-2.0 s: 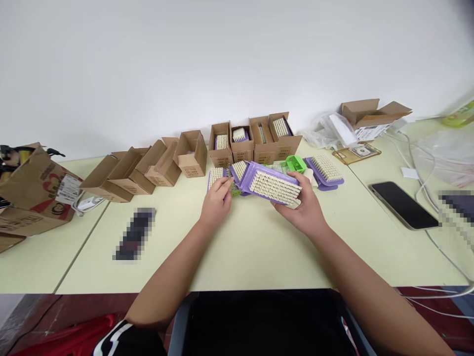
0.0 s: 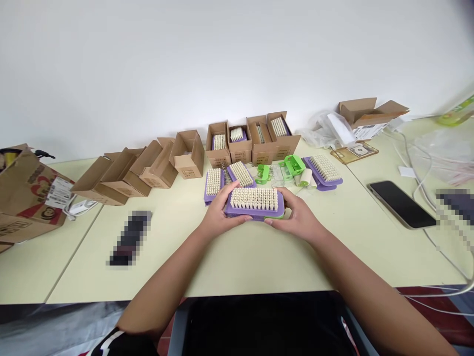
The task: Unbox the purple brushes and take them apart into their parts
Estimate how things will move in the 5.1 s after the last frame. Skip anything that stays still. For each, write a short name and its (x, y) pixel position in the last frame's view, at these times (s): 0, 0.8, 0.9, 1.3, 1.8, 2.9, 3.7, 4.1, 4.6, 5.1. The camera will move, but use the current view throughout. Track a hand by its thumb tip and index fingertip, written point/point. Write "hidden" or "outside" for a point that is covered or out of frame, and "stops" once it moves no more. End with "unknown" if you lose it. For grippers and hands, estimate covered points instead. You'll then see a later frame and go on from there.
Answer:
purple brush with cream bristles: (254, 203) (253, 202) (253, 201) (254, 205) (245, 205) (248, 198) (215, 179) (215, 181) (220, 184) (199, 184)
green plastic end cap: hidden (272, 216) (271, 214) (266, 216) (260, 219) (264, 214) (283, 191) (263, 202) stops
left hand: (249, 222)/(239, 182) (247, 214)/(239, 183) (246, 215)/(238, 184) (248, 222)/(234, 187) (239, 210)/(222, 176) (247, 210)/(239, 194) (214, 188)/(212, 176) (199, 178)/(215, 173) (204, 179)/(216, 173) (184, 174)/(196, 166)
right hand: (264, 219)/(267, 196) (266, 217)/(267, 198) (265, 218)/(266, 197) (268, 220)/(267, 189) (259, 227)/(256, 206) (260, 221)/(257, 198) (273, 203)/(274, 192) (263, 216)/(261, 196) (259, 216)/(262, 189) (258, 214)/(264, 186)

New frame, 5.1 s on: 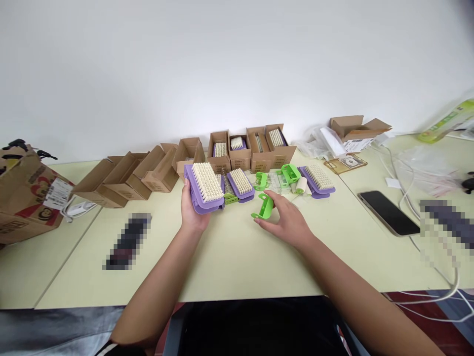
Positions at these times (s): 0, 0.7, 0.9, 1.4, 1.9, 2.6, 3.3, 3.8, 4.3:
purple brush with cream bristles: (204, 187) (176, 178) (176, 179) (187, 187) (195, 193) stops
green plastic end cap: (264, 207) (256, 179) stops
small brown cardboard box: (219, 152) (219, 152) (219, 152) (219, 152) (219, 152) (218, 151) (217, 151) (215, 145) (198, 177)
left hand: (188, 178)/(199, 171) (174, 175)/(172, 169) (168, 175)/(174, 168) unknown
right hand: (257, 218)/(263, 192) (259, 186)/(257, 168) (260, 185)/(258, 170) (259, 189)/(258, 172) (254, 184)/(250, 172) (222, 163)/(219, 162) (220, 143)/(219, 145) (225, 135)/(223, 135) (237, 188)/(221, 185)

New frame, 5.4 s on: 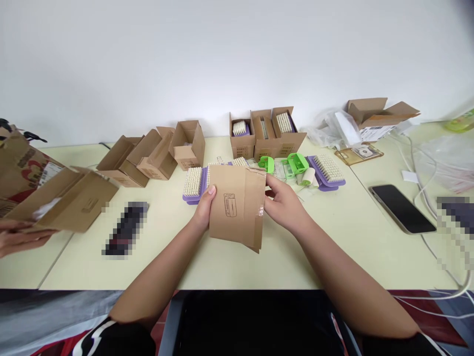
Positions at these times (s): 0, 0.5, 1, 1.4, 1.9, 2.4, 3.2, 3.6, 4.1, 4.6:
left hand: (214, 183)/(229, 183) (220, 188)/(233, 186) (216, 186)/(226, 178) (213, 181)/(225, 177) (219, 183)/(231, 179) (217, 183)/(228, 176) (221, 187)/(234, 187) (224, 186)/(233, 185) (227, 188)/(232, 180) (222, 185)/(224, 174)
right hand: (255, 193)/(246, 181) (248, 205)/(241, 183) (246, 199)/(245, 183) (257, 184)/(252, 180) (247, 196)/(246, 176) (245, 200)/(245, 180) (252, 193)/(252, 174) (248, 194)/(256, 179) (249, 194)/(260, 177) (254, 189)/(252, 173)

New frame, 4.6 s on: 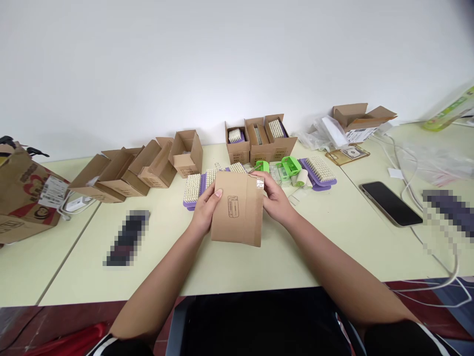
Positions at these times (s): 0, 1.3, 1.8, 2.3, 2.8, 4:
small brown cardboard box: (238, 208) (225, 199) (213, 189) (215, 197) (217, 206) (245, 224)
purple brush with green end: hidden (253, 193) (261, 192) (270, 235) (279, 246) (279, 240)
clear plastic cover: hidden (259, 185) (255, 195) (251, 206) (252, 217) hidden
left hand: (221, 189)/(223, 179) (205, 183)/(214, 182) (187, 178)/(201, 175) unknown
right hand: (252, 192)/(248, 177) (252, 188)/(253, 179) (275, 168)/(276, 170) (249, 205)/(246, 199) (247, 222)/(251, 217) (252, 211)/(242, 204)

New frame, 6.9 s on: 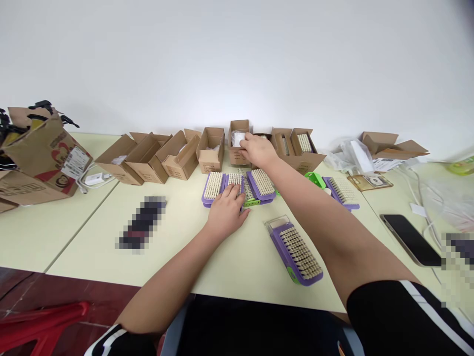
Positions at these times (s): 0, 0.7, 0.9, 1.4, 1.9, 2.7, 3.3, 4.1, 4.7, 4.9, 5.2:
purple brush with green end: (297, 253) (297, 253) (297, 253) (295, 248) (281, 237) (264, 208) (265, 207) (254, 197) (252, 194) (253, 196) (254, 199)
clear plastic cover: (278, 223) (278, 223) (278, 223) (267, 229) (267, 205) (289, 210) (292, 208) (306, 197) (283, 213) hidden hidden
left hand: (247, 209)/(245, 196) (235, 202)/(247, 189) (239, 206)/(251, 188) (275, 249)/(282, 218) (276, 218)/(267, 197) (262, 208)/(252, 190) (259, 210)/(251, 194) (247, 195)/(240, 187) (236, 189)/(239, 186) (239, 191)/(239, 186) (245, 195)/(241, 188)
right hand: (241, 150)/(242, 149) (254, 152)/(252, 141) (271, 177)/(267, 167) (280, 247)/(272, 205) (281, 210)/(274, 195) (285, 212)/(279, 198) (289, 215)/(283, 198) (316, 197)/(308, 184) (279, 219)/(278, 197) stops

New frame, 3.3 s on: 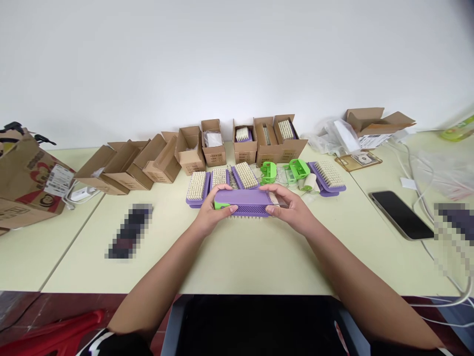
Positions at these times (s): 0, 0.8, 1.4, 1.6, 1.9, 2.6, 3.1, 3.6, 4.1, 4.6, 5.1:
purple brush with green end: (244, 203) (233, 194) (230, 191) (231, 193) (233, 196) (243, 204) (250, 235) (247, 248) (256, 263) (251, 261) (245, 258)
clear plastic cover: (273, 200) (285, 187) (269, 205) hidden hidden hidden hidden hidden hidden hidden hidden
left hand: (236, 207)/(230, 191) (222, 194)/(219, 185) (211, 189)/(217, 185) (214, 190)/(217, 184) (219, 194)/(219, 186) (230, 197)/(231, 193) (248, 216)/(256, 203) (252, 223)/(251, 215) (255, 224)/(249, 224) (251, 224)/(247, 221) (246, 221)/(242, 219)
right hand: (264, 208)/(261, 192) (289, 187)/(283, 174) (263, 212)/(261, 190) (265, 211)/(262, 188) (264, 209)/(261, 190) (265, 212)/(264, 192) (258, 209)/(266, 217) (252, 222)/(273, 222) (250, 234)/(272, 230) (247, 230)/(269, 227) (243, 222)/(258, 227)

